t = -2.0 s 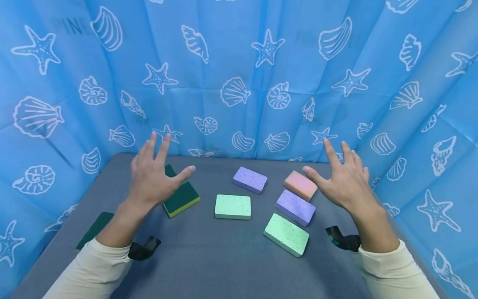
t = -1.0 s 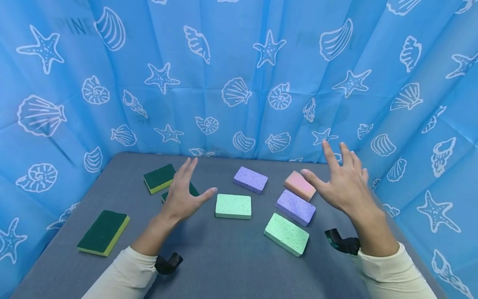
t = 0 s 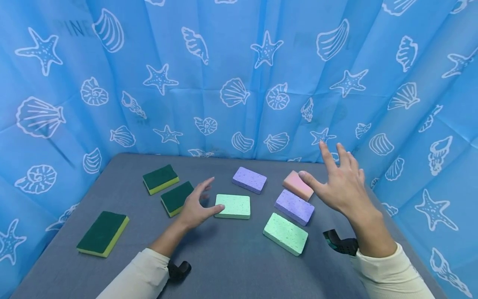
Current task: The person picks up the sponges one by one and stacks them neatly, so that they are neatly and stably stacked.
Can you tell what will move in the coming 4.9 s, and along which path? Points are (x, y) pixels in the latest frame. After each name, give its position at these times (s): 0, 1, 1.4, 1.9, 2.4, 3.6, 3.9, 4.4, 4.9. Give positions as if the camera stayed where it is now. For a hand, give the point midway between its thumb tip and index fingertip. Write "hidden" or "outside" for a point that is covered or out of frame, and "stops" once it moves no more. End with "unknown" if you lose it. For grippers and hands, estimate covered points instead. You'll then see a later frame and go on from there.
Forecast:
left hand: (223, 192) (224, 198) (225, 200) stops

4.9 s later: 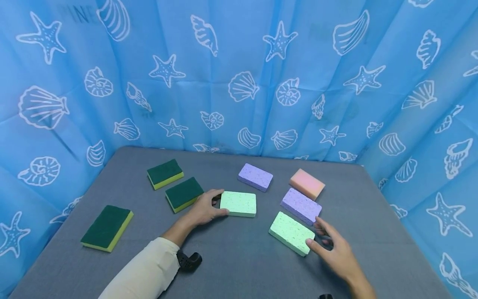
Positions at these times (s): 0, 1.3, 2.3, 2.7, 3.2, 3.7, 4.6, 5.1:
light green sponge: (292, 233) (293, 232) (295, 217) (292, 208) (285, 201) (274, 195) (255, 189) (248, 189)
right hand: (316, 226) (310, 239) (314, 223) (311, 215) (304, 205) (292, 198) (274, 192) (266, 192)

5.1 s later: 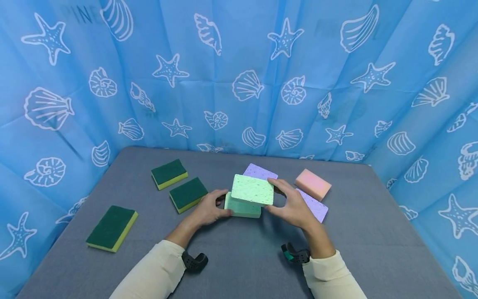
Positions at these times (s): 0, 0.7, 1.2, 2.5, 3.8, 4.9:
light green sponge: (252, 190) (247, 195) (245, 198) stops
right hand: (271, 193) (264, 196) (262, 198) (262, 200) (262, 199) (268, 195)

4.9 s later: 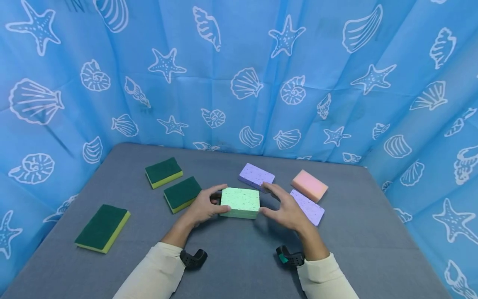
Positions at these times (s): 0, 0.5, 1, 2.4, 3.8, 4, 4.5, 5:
right hand: (265, 196) (273, 192) (296, 193) (321, 200) (317, 213) (317, 212) (317, 208) (314, 205)

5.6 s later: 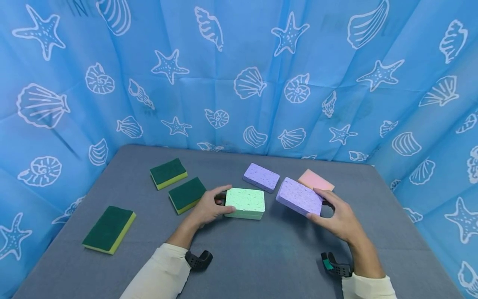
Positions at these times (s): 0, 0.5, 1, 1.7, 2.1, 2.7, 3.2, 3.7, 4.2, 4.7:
purple sponge: (300, 197) (290, 194) (278, 193) (262, 190) (254, 189) (250, 192) (247, 195) stops
right hand: (314, 201) (304, 197) (293, 195) (276, 192) (269, 192) (266, 193) (262, 195) stops

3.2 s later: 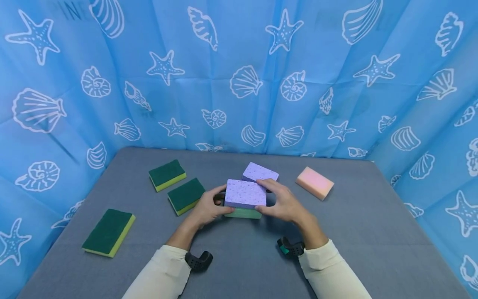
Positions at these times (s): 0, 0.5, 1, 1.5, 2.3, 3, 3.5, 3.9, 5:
right hand: (261, 194) (260, 194) (260, 194) (260, 194) (260, 194) (267, 187) (283, 170) (284, 166) (277, 179)

